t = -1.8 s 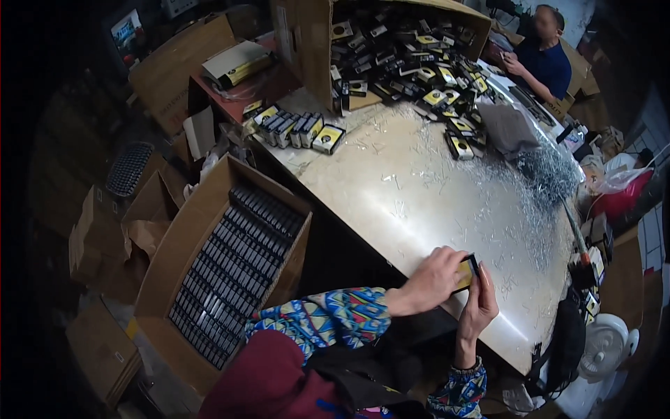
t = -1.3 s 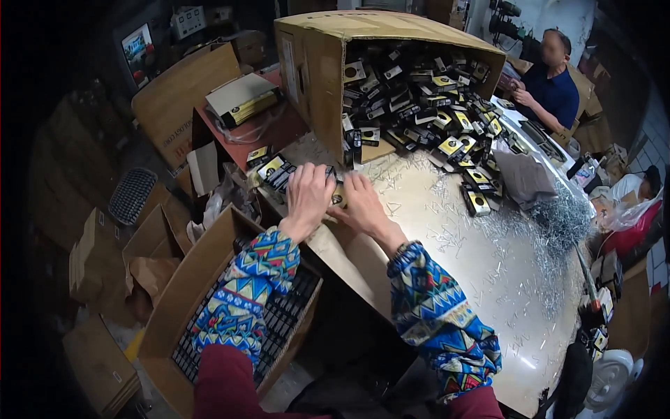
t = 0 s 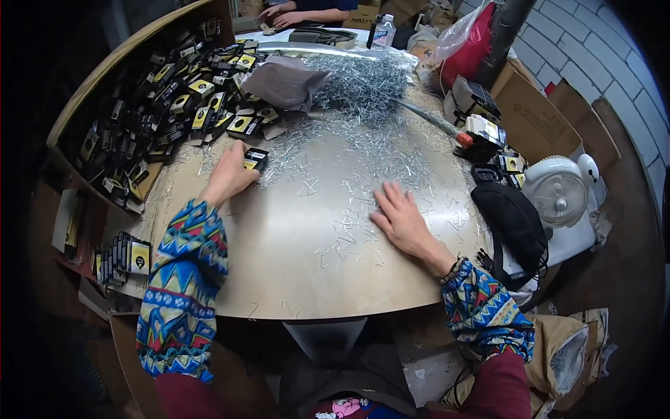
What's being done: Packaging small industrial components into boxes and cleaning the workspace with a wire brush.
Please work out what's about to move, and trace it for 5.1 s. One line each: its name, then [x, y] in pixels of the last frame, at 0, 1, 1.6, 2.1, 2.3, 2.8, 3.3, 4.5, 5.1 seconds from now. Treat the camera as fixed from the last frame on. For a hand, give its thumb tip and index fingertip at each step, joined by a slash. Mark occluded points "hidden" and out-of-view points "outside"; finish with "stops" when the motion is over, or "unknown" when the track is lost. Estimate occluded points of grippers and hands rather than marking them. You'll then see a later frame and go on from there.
small black and yellow box: [252, 160] [275, 357] [332, 376] [327, 373] [322, 376] [310, 365] [311, 362] [303, 342] [297, 344]
bunch of small metal pins: [361, 220] [343, 228] [307, 339] [323, 357] [320, 362] [314, 356] [317, 352] [313, 316] [306, 320]
left hand: [250, 169]/[242, 148] [264, 341]/[271, 333] [325, 363]/[327, 352] [340, 371]/[318, 355] [334, 375]/[314, 356] [335, 365]/[300, 338] [338, 353]/[301, 327] [330, 334]/[293, 312] [328, 333]/[279, 307]
right hand: [370, 219]/[373, 193] [350, 220]/[352, 191] [317, 335]/[308, 310] [340, 371]/[325, 362] [339, 377]/[322, 368] [330, 352]/[325, 343] [340, 334]/[331, 329] [324, 322]/[319, 315] [326, 322]/[319, 306]

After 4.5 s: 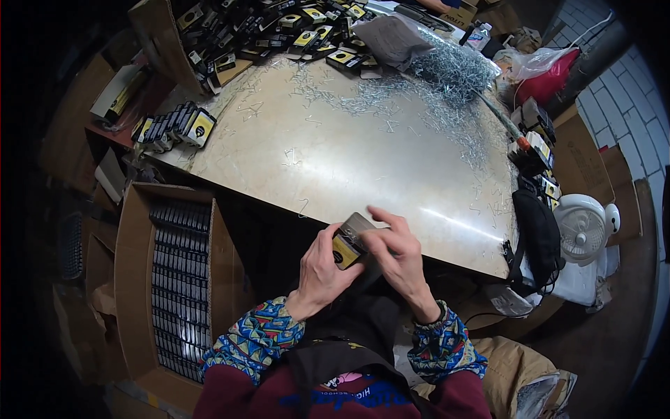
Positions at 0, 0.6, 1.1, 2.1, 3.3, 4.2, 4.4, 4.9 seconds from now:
small black and yellow box: [348, 246] [344, 244] [352, 248] [346, 245] [204, 121] [204, 130] stops
small black and yellow box: [344, 60] [344, 60] [344, 60] [344, 60] [344, 60] [322, 78] [302, 155] [301, 293]
bunch of small metal pins: hidden hidden hidden hidden hidden [393, 155] [405, 166] [396, 190]
left hand: [360, 260]/[339, 224] [361, 257]/[332, 211] [364, 262]/[341, 213] [355, 256]/[336, 222] [238, 117]/[237, 95] [322, 90]/[320, 82] [305, 131]/[308, 126] [300, 278]/[305, 270]
right hand: [366, 241]/[366, 232] [371, 239]/[370, 223] [371, 237]/[371, 231] [358, 242]/[358, 230] [364, 160]/[364, 143] [437, 161]/[445, 147] [387, 166]/[391, 142] [380, 177]/[381, 157]

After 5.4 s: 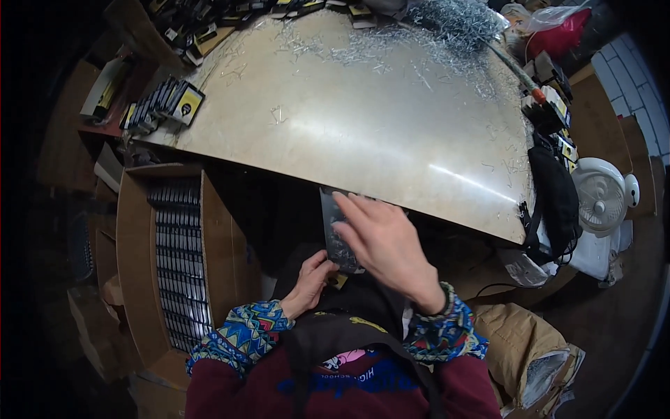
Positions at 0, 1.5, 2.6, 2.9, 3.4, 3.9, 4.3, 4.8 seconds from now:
small black and yellow box: [336, 279] [338, 225] [357, 210] [352, 209] [346, 204] stops
bunch of small metal pins: [343, 246] [346, 218] [355, 200] [357, 195] [352, 192] stops
left hand: [336, 265]/[338, 256] [361, 240]/[336, 190] [370, 228]/[345, 182] [363, 227]/[344, 179] [366, 221]/[337, 177] [367, 221]/[338, 176] [357, 220]/[337, 171] [361, 218]/[333, 169]
right hand: [348, 221]/[346, 193] [359, 214]/[360, 205] [373, 202]/[377, 183] [363, 198]/[365, 189] [384, 194]/[380, 193] [379, 202]/[381, 199] [381, 196]/[383, 189] [380, 199]/[375, 183]

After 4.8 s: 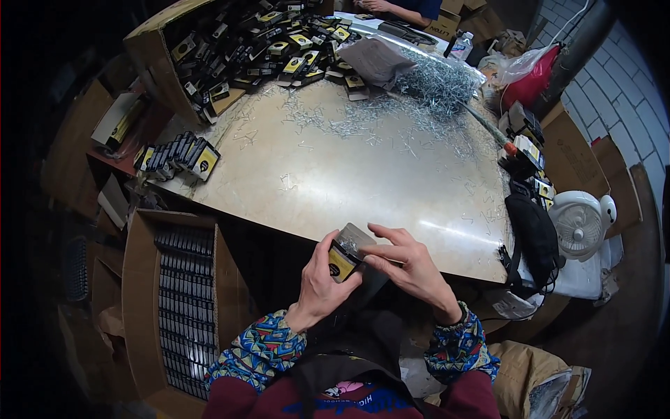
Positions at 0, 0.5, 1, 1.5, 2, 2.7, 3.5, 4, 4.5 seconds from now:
small black and yellow box: [345, 258] [343, 258] [348, 261] [345, 259] [401, 222] [216, 146] stops
small black and yellow box: hidden hidden hidden hidden hidden [313, 76] [313, 76] [355, 123] [345, 142]
bunch of small metal pins: hidden hidden hidden hidden hidden [349, 127] [355, 146] [397, 191] [394, 199]
left hand: [358, 272]/[334, 230] [356, 268]/[337, 229] [360, 270]/[340, 234] [356, 267]/[334, 239] [370, 255]/[351, 215] [266, 134]/[262, 114] [329, 107]/[322, 93] [336, 119]/[357, 107] [334, 156]/[341, 129]
right hand: [375, 255]/[370, 242] [357, 259]/[357, 243] [353, 261]/[354, 245] [352, 257]/[352, 245] [410, 235]/[410, 218] [355, 144]/[358, 137] [336, 147]/[334, 127] [408, 195]/[407, 174] [400, 199]/[406, 179]

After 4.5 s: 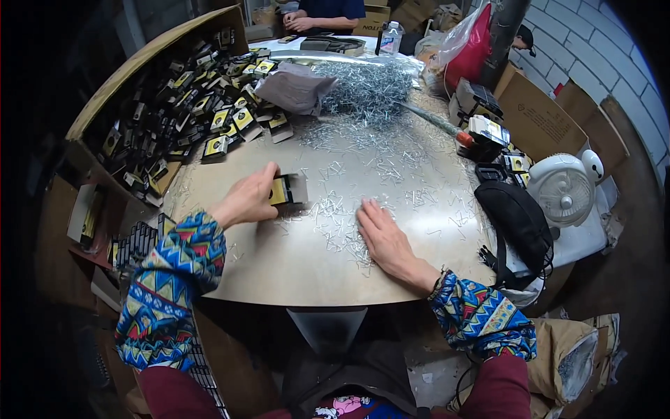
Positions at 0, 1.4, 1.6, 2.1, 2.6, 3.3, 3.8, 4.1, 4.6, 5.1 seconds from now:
small black and yellow box: [281, 192] [335, 360] [324, 362] [297, 360] [310, 328] [310, 325] [309, 326] [303, 316] [310, 325] [302, 320]
bunch of small metal pins: [351, 233] [326, 351] [328, 352] [305, 355] [334, 310] [323, 310] [315, 310] [315, 310] [316, 309] hidden
left hand: [276, 207]/[276, 176] [355, 362]/[331, 346] [347, 361]/[325, 347] [322, 359]/[294, 336] [332, 343]/[286, 311] [331, 326]/[302, 300] [327, 324]/[298, 300] [328, 323]/[287, 293] [335, 331]/[306, 295] [321, 317]/[290, 294]
right hand: [356, 232]/[358, 207] [346, 336]/[326, 329] [345, 364]/[327, 354] [334, 346]/[322, 335] [345, 304]/[342, 299] [318, 310]/[318, 300] [322, 304]/[323, 299] [328, 311]/[323, 297] [323, 312]/[320, 283] [313, 319]/[307, 306]

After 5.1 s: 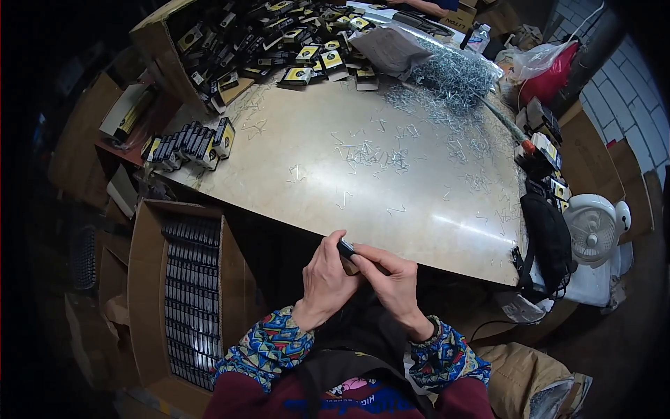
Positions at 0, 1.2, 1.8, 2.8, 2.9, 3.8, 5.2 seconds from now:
small black and yellow box: [349, 257] [267, 141] hidden [243, 132] stops
small black and yellow box: [296, 76] [296, 76] [288, 76] [314, 304] [332, 313] [337, 317] [352, 269]
bunch of small metal pins: hidden [378, 158] [456, 193] [378, 195] [377, 207] [339, 306] [358, 260]
left hand: [359, 263]/[340, 231] [287, 144]/[281, 119] [289, 92]/[290, 80] [316, 289]/[320, 284] [333, 302]/[335, 295] [347, 327]/[335, 302] [363, 284]/[345, 239]
right hand: [357, 260]/[356, 246] [380, 175]/[377, 157] [445, 195]/[449, 175] [377, 194]/[381, 173] [366, 205]/[370, 183] [349, 327]/[338, 311] [372, 261]/[372, 250]

